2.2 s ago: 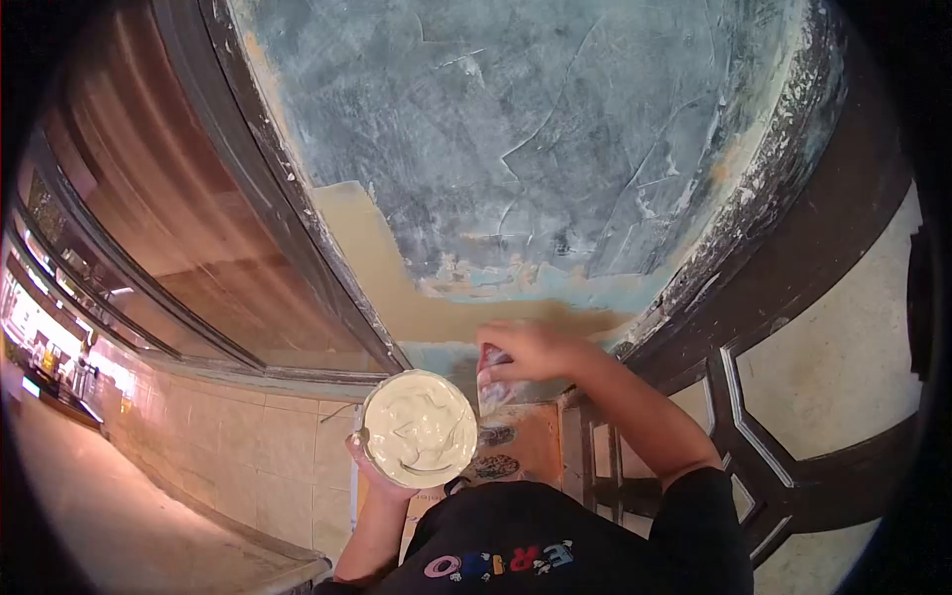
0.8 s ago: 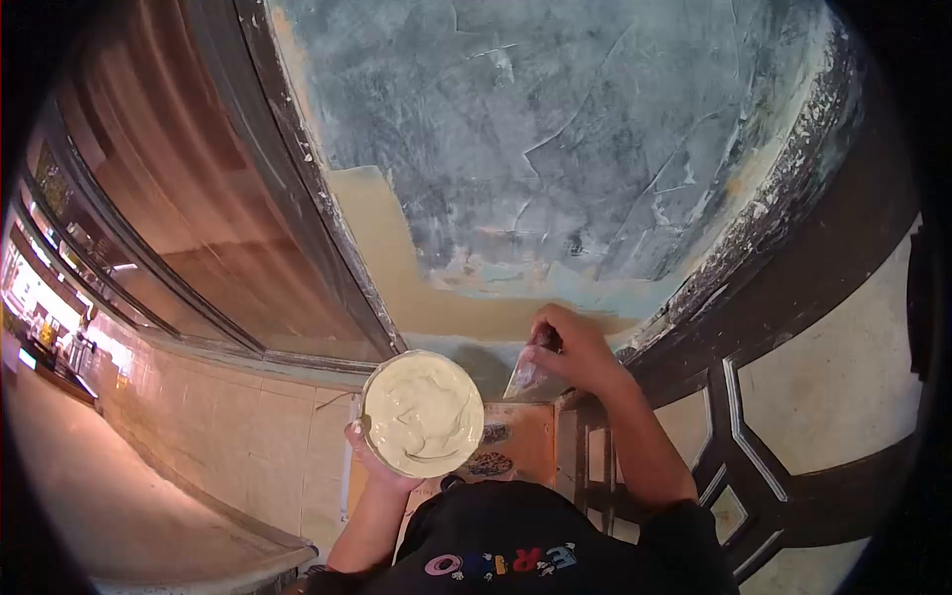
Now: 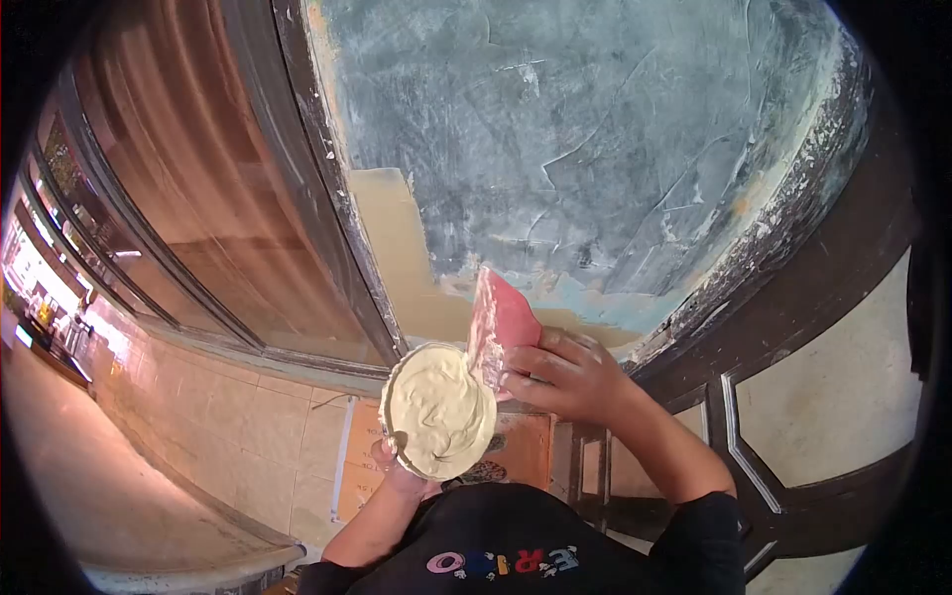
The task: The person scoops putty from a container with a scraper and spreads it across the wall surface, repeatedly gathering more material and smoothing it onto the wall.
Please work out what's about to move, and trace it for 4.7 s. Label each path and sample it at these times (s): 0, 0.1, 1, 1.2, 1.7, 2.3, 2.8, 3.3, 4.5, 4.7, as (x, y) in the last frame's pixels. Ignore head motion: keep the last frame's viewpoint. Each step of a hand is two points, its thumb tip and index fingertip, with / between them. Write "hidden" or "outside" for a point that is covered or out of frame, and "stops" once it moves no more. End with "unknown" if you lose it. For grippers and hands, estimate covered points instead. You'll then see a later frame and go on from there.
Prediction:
round tub of cream putty: (439, 412) (449, 416) (460, 420) (468, 419) (465, 406) (453, 412) (458, 415) (472, 419) (509, 418) (512, 420)
pink plastic scraper: (500, 327) (492, 323) (495, 346) (500, 351) (550, 386) (570, 346) (603, 361) (624, 361) (596, 367) (612, 344)
left hand: (392, 442)/(446, 358) (396, 441)/(453, 372) (430, 429)/(460, 391) (445, 419)/(473, 385) (421, 398)/(458, 381) (406, 400)/(442, 385) (415, 403)/(450, 388) (429, 407)/(466, 391) (467, 406)/(500, 389) (471, 408)/(502, 393)
right hand: (525, 384)/(520, 379) (527, 377)/(520, 375) (488, 409)/(505, 392) (493, 411)/(512, 399) (569, 365)/(560, 377) (579, 349)/(585, 355) (615, 365)/(619, 368) (627, 365)/(632, 367) (613, 366)/(603, 367) (633, 341)/(615, 344)

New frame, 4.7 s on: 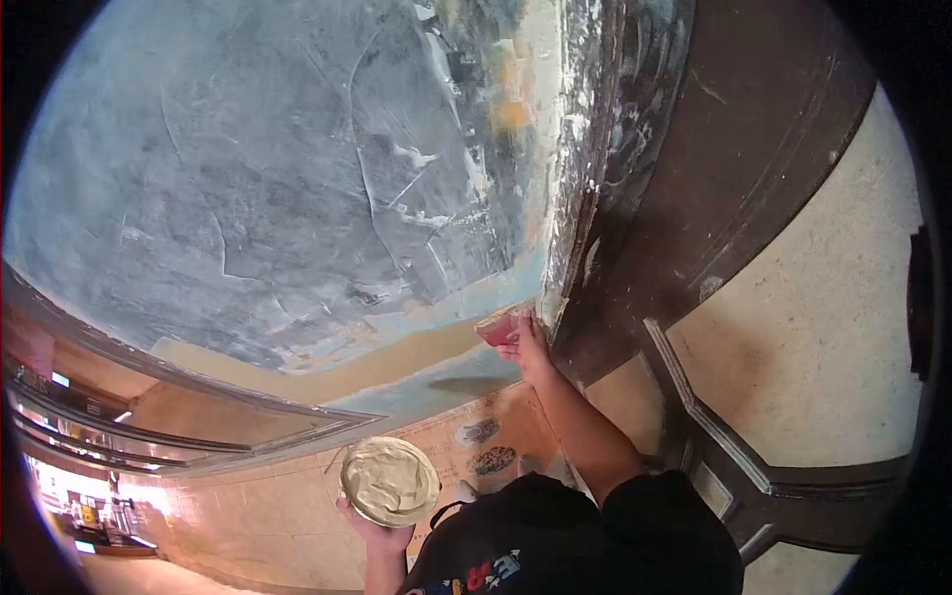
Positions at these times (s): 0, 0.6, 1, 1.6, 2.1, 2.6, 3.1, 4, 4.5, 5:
round tub of cream putty: (390, 482) (395, 484) (388, 490) (350, 515) (349, 507) (377, 495) (400, 486) (386, 508) (348, 520) (312, 518)
pink plastic scraper: (504, 326) (508, 353) (486, 370) (476, 377) (498, 388) (501, 328) (496, 327) (494, 374) (438, 411) (505, 374)
left hand: (339, 490)/(371, 458) (344, 496)/(376, 461) (335, 497)/(365, 463) (304, 521)/(331, 491) (306, 526)/(331, 486) (326, 509)/(358, 473) (346, 501)/(379, 465) (337, 527)/(366, 490) (305, 532)/(331, 496) (286, 532)/(304, 496)
right hand: (526, 313)/(511, 322) (521, 338)/(517, 347) (497, 370)/(495, 368) (485, 377)/(483, 378) (504, 388)/(503, 389) (512, 324)/(509, 324) (514, 322)/(506, 328) (497, 379)/(498, 379) (454, 418)/(461, 415) (501, 372)/(511, 366)

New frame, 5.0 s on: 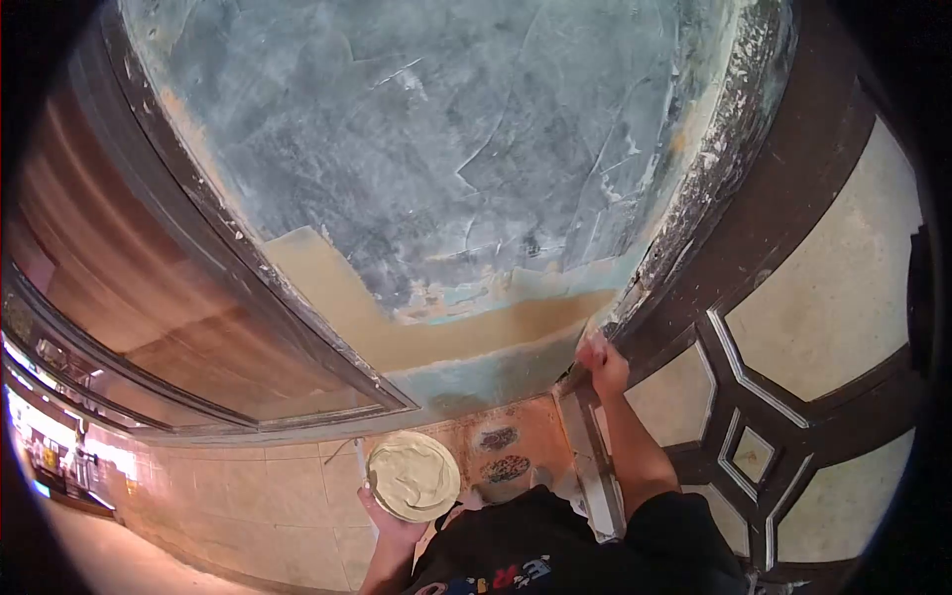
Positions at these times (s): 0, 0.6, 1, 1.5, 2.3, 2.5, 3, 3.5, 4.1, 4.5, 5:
round tub of cream putty: (414, 476) (386, 479) (372, 480) (378, 475) (372, 477) (369, 476) (367, 488) (370, 483) (357, 499) (373, 489) (377, 486)
pink plastic scraper: (592, 351) (426, 393) (535, 353) (448, 341) (485, 371) (430, 387) (367, 346) (359, 360) (415, 391) (399, 385) (484, 387)
left hand: (385, 492)/(398, 453) (348, 481)/(376, 455) (327, 482)/(363, 458) (330, 476)/(369, 451) (327, 476)/(368, 453) (323, 478)/(360, 452) (323, 491)/(356, 466) (325, 484)/(360, 460) (326, 513)/(346, 480) (330, 489)/(364, 466) (334, 482)/(370, 463)
right hand: (591, 348)/(595, 347) (436, 399)/(443, 398) (545, 363)/(550, 365) (460, 348)/(467, 344) (491, 384)/(497, 383) (442, 396)/(443, 397) (380, 353)/(377, 354) (376, 375)/(375, 378) (426, 401)/(423, 405) (408, 395)/(415, 394) (501, 392)/(501, 395)

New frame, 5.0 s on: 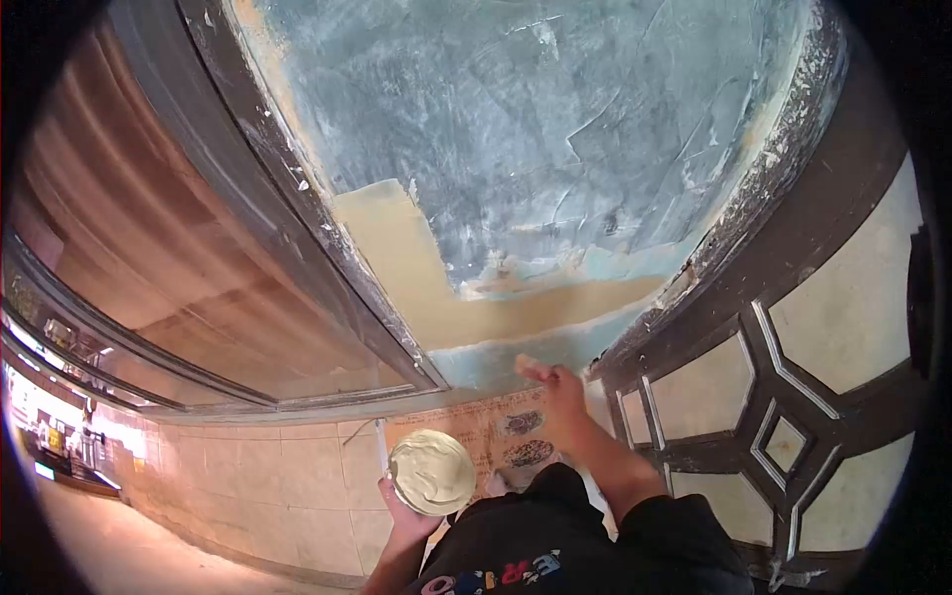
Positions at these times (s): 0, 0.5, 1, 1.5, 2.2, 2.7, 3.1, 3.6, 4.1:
round tub of cream putty: (431, 473) (421, 444) (481, 430) (525, 433) (554, 422) (560, 412) (567, 400) (548, 382) (555, 381)
pink plastic scraper: (531, 369) (497, 390) (555, 388) (590, 351) (618, 370) (643, 317) (641, 348) (616, 361) (615, 351)
left hand: (383, 470)/(423, 448) (364, 453)/(403, 417) (423, 444)/(469, 397) (462, 457)/(501, 398) (493, 447)/(525, 390) (509, 450)/(530, 381) (527, 438)/(538, 361) (493, 407)/(518, 339) (519, 415)/(538, 357)
right hand: (548, 374)/(548, 377) (525, 404)/(523, 386) (576, 384)/(572, 357) (601, 349)/(601, 328) (620, 368)/(611, 343) (663, 311)/(662, 294) (660, 385)/(660, 378) (635, 396)/(639, 393) (619, 388)/(632, 369)

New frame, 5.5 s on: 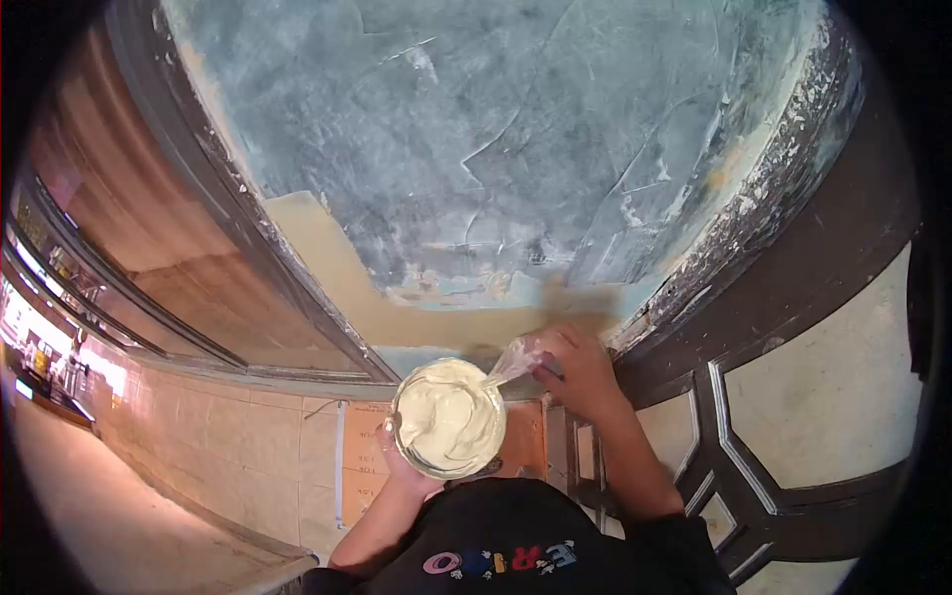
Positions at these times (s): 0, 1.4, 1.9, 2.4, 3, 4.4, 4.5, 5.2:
round tub of cream putty: (449, 418) (468, 431) (471, 432) (444, 441) (417, 444) (407, 450) (412, 451) (470, 430)
pink plastic scraper: (516, 360) (591, 333) (550, 370) (530, 332) (506, 346) (529, 346) (526, 365) (520, 397)
left hand: (382, 417)/(439, 382) (407, 426)/(453, 399) (408, 426)/(457, 398) (383, 440)/(425, 410) (354, 444)/(399, 411) (345, 448)/(392, 418) (350, 450)/(397, 417) (418, 434)/(457, 400)
right hand: (531, 367)/(545, 351) (612, 331)/(598, 335) (563, 371)/(555, 375) (549, 330)/(537, 332) (521, 343)/(518, 344) (545, 343)/(539, 349) (537, 364)/(534, 372) (527, 407)/(522, 401)

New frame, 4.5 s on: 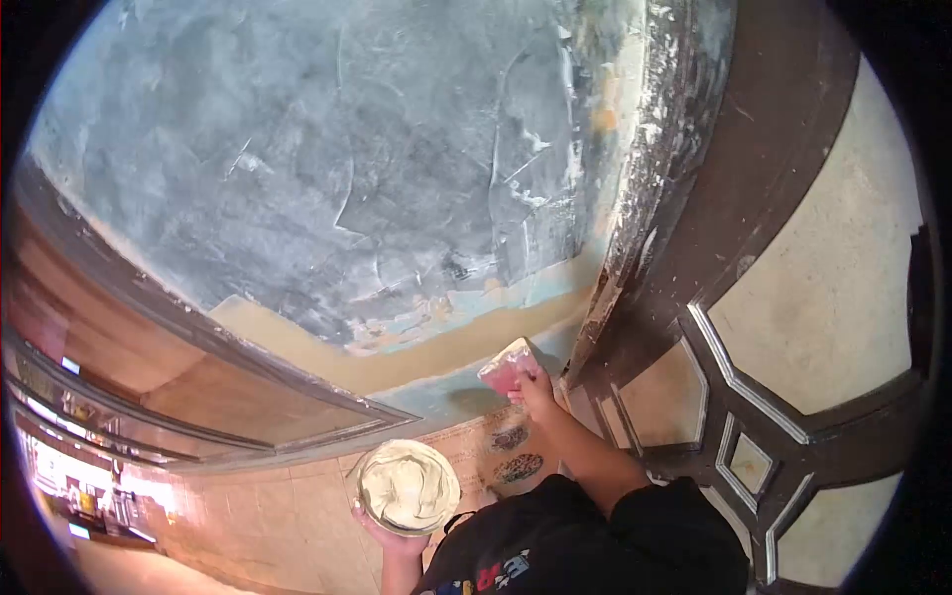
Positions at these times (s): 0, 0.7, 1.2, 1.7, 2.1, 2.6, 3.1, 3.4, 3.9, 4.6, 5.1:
round tub of cream putty: (408, 486) (452, 454) (453, 458) (448, 468) (444, 475) (439, 483) (418, 492) (414, 492) (421, 485) (432, 473) (443, 463)
pink plastic scraper: (509, 369) (501, 406) (521, 371) (491, 397) (466, 413) (506, 388) (509, 344) (510, 358) (528, 352) (541, 338) (551, 337)
left hand: (351, 500)/(386, 460) (401, 472)/(434, 429) (407, 488)/(436, 437) unknown
right hand: (518, 365)/(520, 372) (511, 413)/(505, 408) (547, 390)/(543, 375) (517, 430)/(509, 417) (492, 444)/(486, 432) (528, 380)/(526, 386) (529, 338)/(520, 340) (526, 346)/(519, 354) (543, 344)/(538, 345) (557, 334)/(550, 337) (568, 330)/(561, 332)

